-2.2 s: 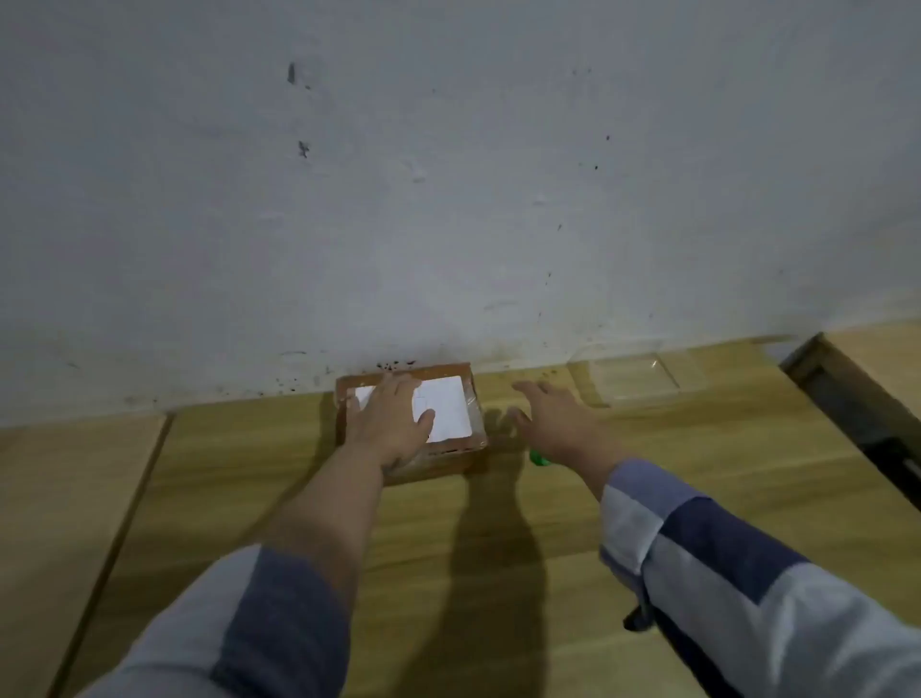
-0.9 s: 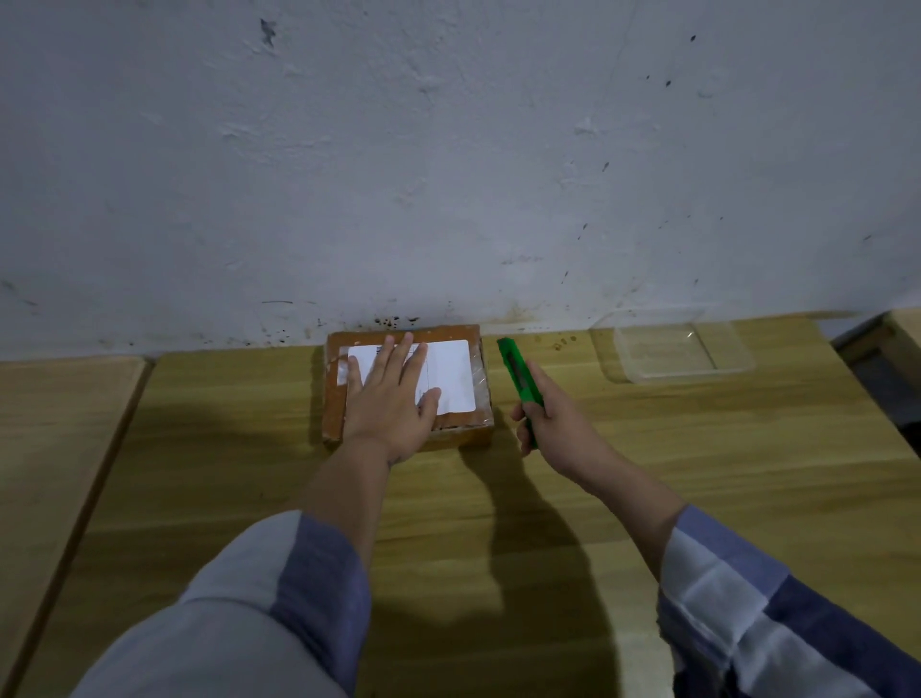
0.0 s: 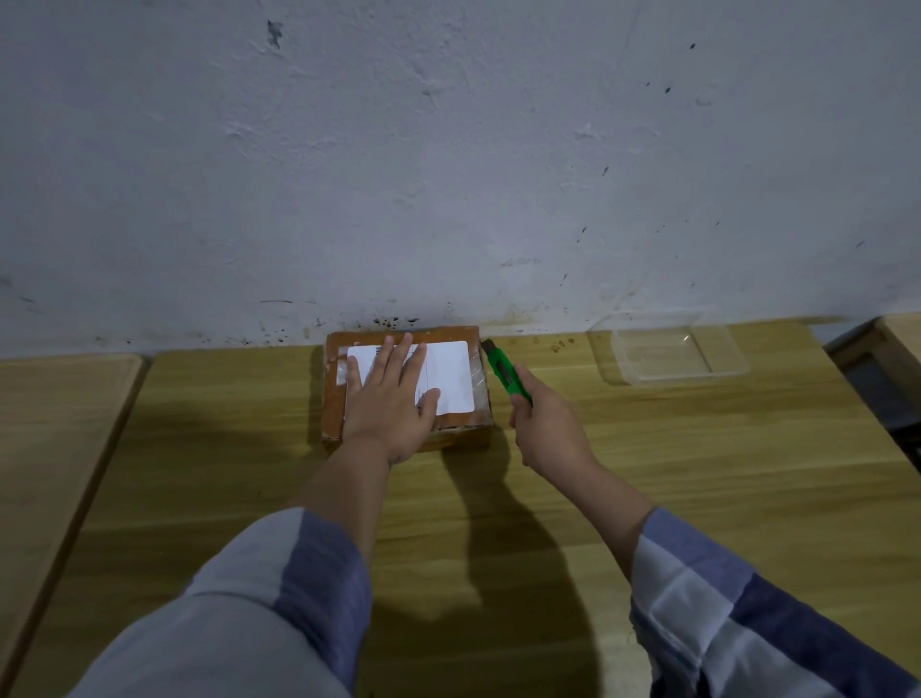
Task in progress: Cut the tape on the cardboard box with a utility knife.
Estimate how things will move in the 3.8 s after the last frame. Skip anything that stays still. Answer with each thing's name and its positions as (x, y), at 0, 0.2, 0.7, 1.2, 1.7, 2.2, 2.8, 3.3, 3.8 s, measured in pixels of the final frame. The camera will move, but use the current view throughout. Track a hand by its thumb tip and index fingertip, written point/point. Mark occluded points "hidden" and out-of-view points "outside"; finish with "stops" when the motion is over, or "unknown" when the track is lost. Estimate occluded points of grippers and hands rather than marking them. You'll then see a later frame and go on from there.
cardboard box with white label: (407, 386) (407, 386) (407, 386) (407, 385) (407, 386) (408, 393) (432, 423) (452, 426) (470, 431)
green utility knife: (514, 384) (512, 384) (501, 380) (493, 381) (498, 425) (534, 451) (547, 402) (551, 420) (547, 457)
left hand: (436, 384)/(420, 339) (436, 384)/(420, 339) (435, 384)/(421, 339) (434, 384)/(419, 339) (434, 383)/(418, 338) (440, 391)/(415, 349) (448, 419)/(445, 368) (493, 451)/(446, 378) (515, 452)/(482, 395)
right hand: (517, 391)/(517, 356) (515, 392)/(517, 355) (503, 394)/(508, 355) (502, 412)/(500, 358) (511, 455)/(504, 398) (530, 468)/(543, 414) (497, 421)/(512, 387) (545, 442)/(569, 392) (551, 486)/(566, 421)

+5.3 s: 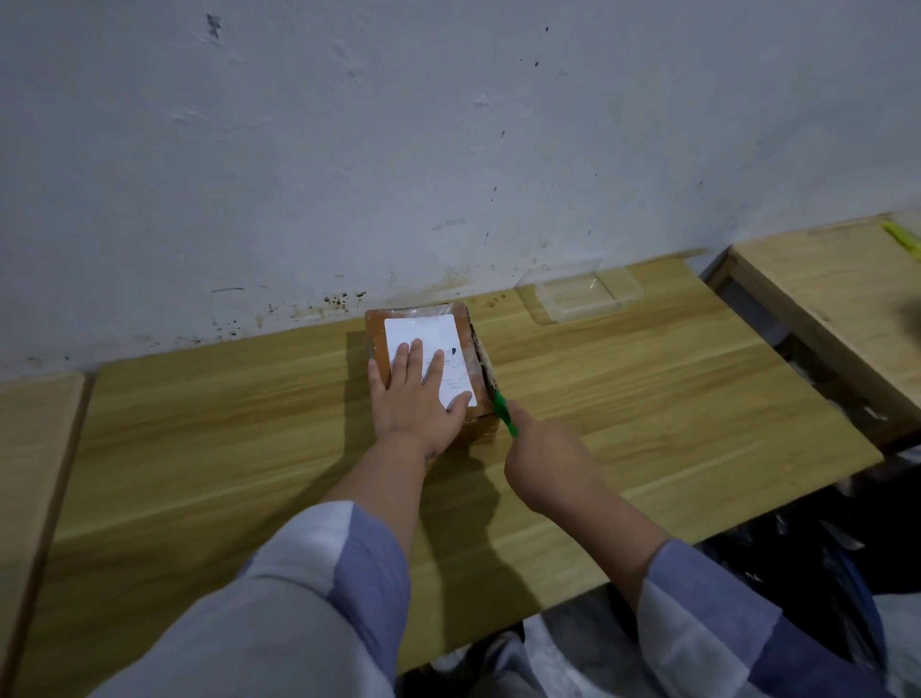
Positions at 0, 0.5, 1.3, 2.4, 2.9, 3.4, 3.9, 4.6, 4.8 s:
cardboard box with white label: (429, 367) (437, 370) (461, 371) (454, 382) (452, 380) (450, 378) (447, 378) (437, 385) (438, 384)
green utility knife: (505, 414) (545, 421) (569, 433) (558, 444) (529, 459) (510, 481) (493, 500) (547, 477) (545, 454)
left hand: (466, 387)/(439, 344) (478, 412)/(447, 358) (500, 426)/(459, 371) (483, 465)/(460, 385) (481, 462)/(460, 382) (474, 457)/(457, 379) (467, 460)/(454, 377) (460, 471)/(446, 384) (469, 434)/(445, 380)
right hand: (525, 443)/(510, 387) (552, 435)/(541, 390) (587, 450)/(579, 414) (565, 461)/(567, 426) (532, 480)/(539, 438) (517, 504)/(522, 464) (504, 527)/(505, 486) (542, 490)/(532, 467) (534, 462)/(544, 438)

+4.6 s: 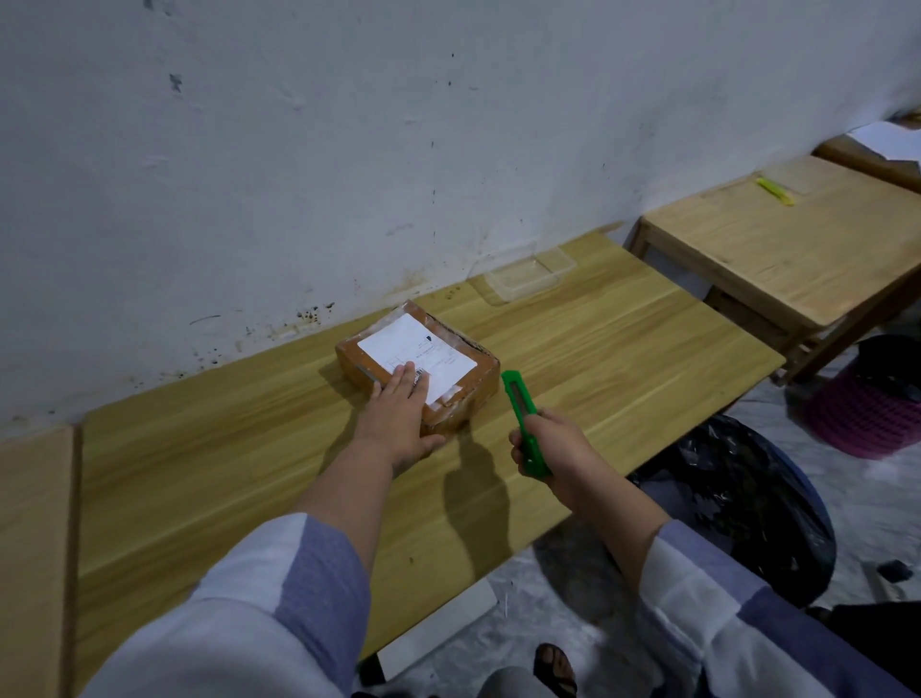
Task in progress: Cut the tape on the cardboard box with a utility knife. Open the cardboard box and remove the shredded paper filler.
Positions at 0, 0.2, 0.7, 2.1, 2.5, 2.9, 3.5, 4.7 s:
cardboard box with white label: (417, 364) (418, 362) (424, 369) (407, 373) (398, 389) (392, 403) (391, 403) (382, 379)
green utility knife: (525, 420) (520, 401) (496, 314) (472, 313) stops
left hand: (451, 433)/(424, 363) (453, 397)/(422, 360) (432, 345)/(396, 320) (433, 346)/(417, 321) (389, 410)/(351, 382) (377, 439)/(311, 414) (385, 445)/(323, 422) (307, 320)/(270, 284)
right hand: (522, 426)/(511, 412) (512, 404)/(516, 386) (492, 319)/(502, 313) (446, 316)/(439, 315) (462, 375)/(466, 373) (447, 413)/(439, 401) (445, 375)/(446, 376) (400, 267)/(393, 237)

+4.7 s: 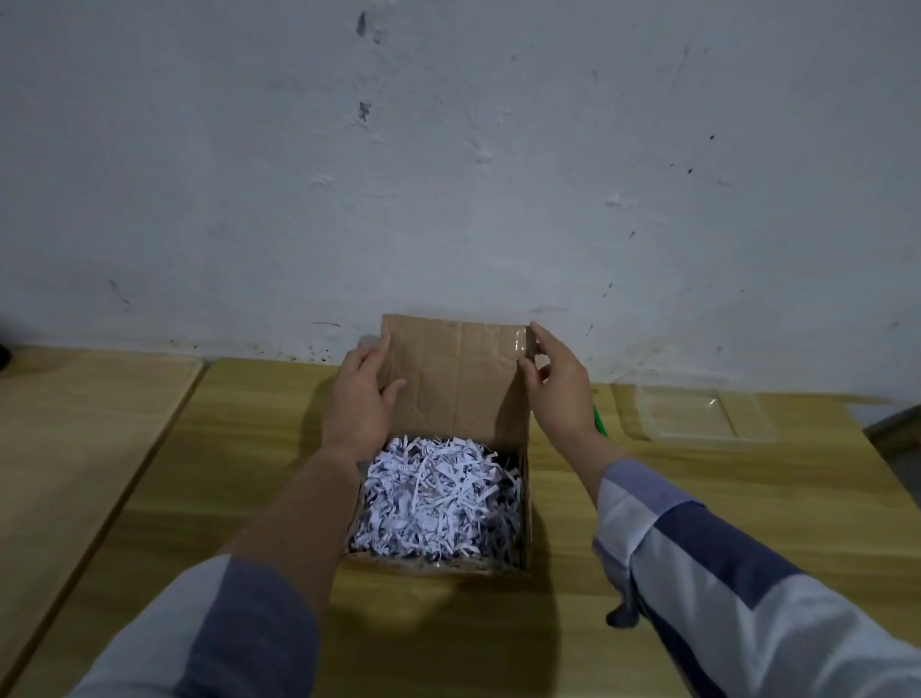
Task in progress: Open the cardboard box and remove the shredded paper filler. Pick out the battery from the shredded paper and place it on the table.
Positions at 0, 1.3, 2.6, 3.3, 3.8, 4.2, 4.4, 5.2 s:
bunch of white shredded paper: (437, 498) (444, 497) (716, 533) (698, 558) (695, 557) (676, 549) (675, 547) (677, 564)
left hand: (400, 375)/(383, 324) (416, 531)/(438, 455) (731, 570)/(764, 501) (769, 574)/(752, 554) (760, 607)/(719, 581) (709, 596)/(693, 529) (708, 595)/(695, 523) (698, 598)/(681, 546)
right hand: (525, 357)/(536, 319) (474, 510)/(451, 453) (790, 572)/(776, 511) (785, 570)/(767, 556) (822, 577)/(802, 558) (765, 573)/(747, 554) (757, 574)/(740, 548) (707, 555)/(713, 556)

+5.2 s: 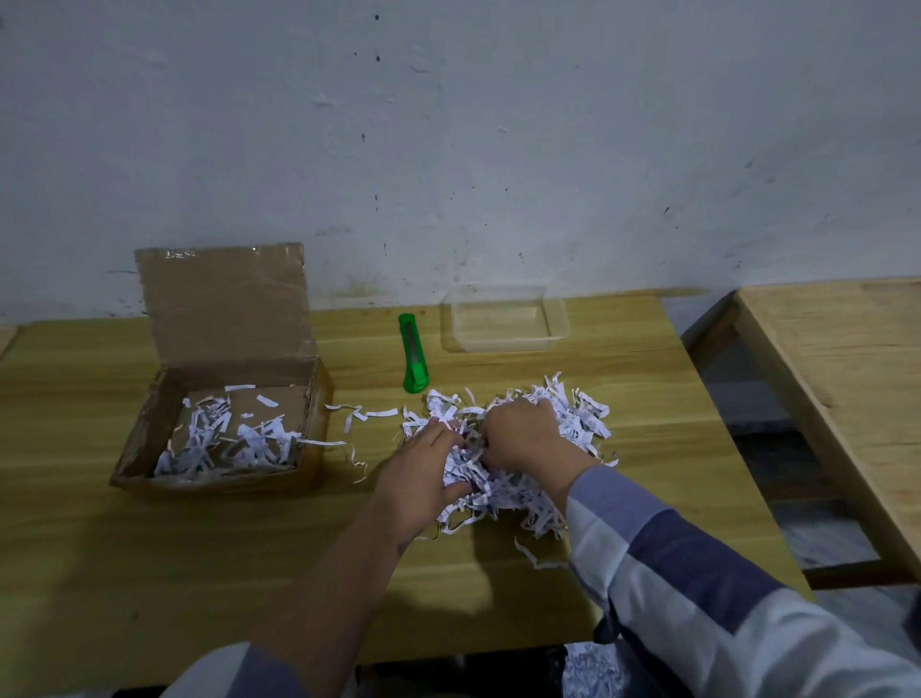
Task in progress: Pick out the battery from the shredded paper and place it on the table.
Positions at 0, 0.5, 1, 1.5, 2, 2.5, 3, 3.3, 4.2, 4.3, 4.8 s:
bunch of white shredded paper: (501, 461) (507, 457) (507, 457) (507, 457) (507, 457) (507, 457) (500, 450) (491, 450) (473, 444) (473, 444) (475, 452)
mint green battery pack: hidden (504, 394) (495, 376) (458, 376) (585, 345) (597, 350) stops
mint green battery pack with brown strip: hidden hidden hidden hidden hidden hidden hidden hidden (545, 416) (545, 404) (556, 372)
left hand: (473, 480)/(465, 438) (481, 469)/(466, 423) (513, 395)/(495, 363) (472, 392)/(459, 367) (529, 440)/(508, 385) (538, 431)/(515, 376) (510, 441)/(514, 416) (516, 440)/(525, 408) (514, 452)/(501, 401) (514, 451)/(500, 401) (553, 420)/(516, 378)
right hand: (487, 443)/(496, 443) (493, 390)/(513, 378) (508, 371)/(511, 360) (525, 384)/(510, 366) (588, 338)/(592, 339) (601, 359)/(632, 337) (579, 434)/(566, 429) (568, 407)/(565, 410) (543, 418)/(546, 400) (544, 405)/(549, 392) (568, 368)/(571, 378)

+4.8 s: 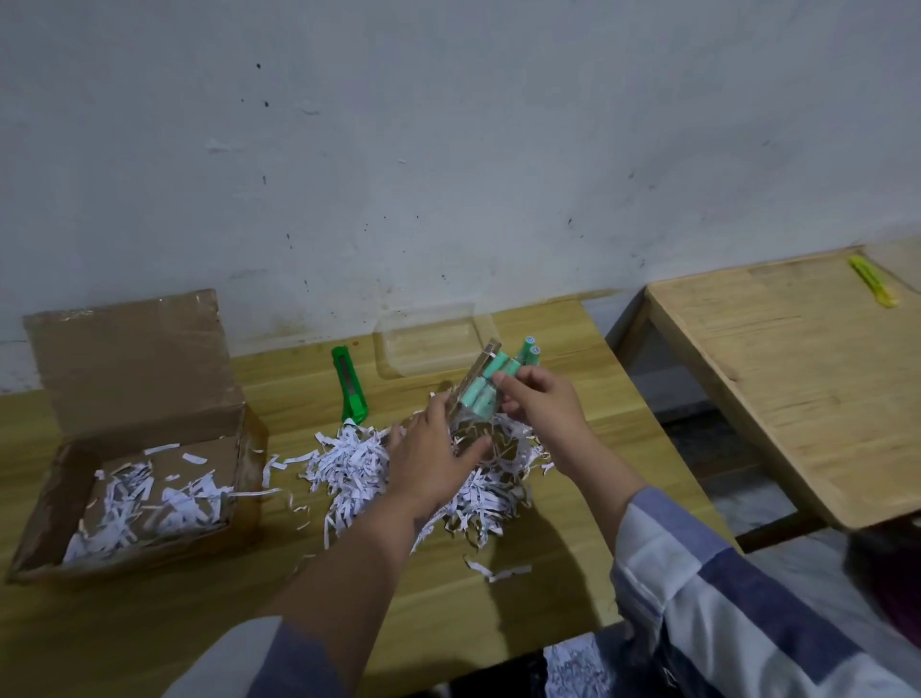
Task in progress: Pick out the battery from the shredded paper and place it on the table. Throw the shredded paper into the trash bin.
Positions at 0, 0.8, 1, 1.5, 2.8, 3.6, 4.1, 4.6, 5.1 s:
bunch of white shredded paper: (422, 475) (422, 475) (422, 475) (422, 475) (417, 481) (390, 456) (466, 485) (695, 640) (681, 691)
mint green battery pack with brown strip: (485, 384) (514, 422) (533, 416) (561, 384) stops
left hand: (490, 431)/(451, 395) (480, 411)/(487, 390) (474, 416)/(481, 410) (503, 473)/(485, 431) (422, 488)/(393, 439) (386, 517)/(366, 454) (398, 527)/(436, 463) (644, 662)/(682, 601) outside/(684, 633)
right hand: (495, 379)/(498, 389) (518, 394)/(512, 397) (537, 387)/(533, 393) (571, 357)/(570, 366) (448, 464)/(433, 438) (423, 494)/(399, 444) (510, 519)/(484, 470) outside/(730, 666) outside/(733, 693)

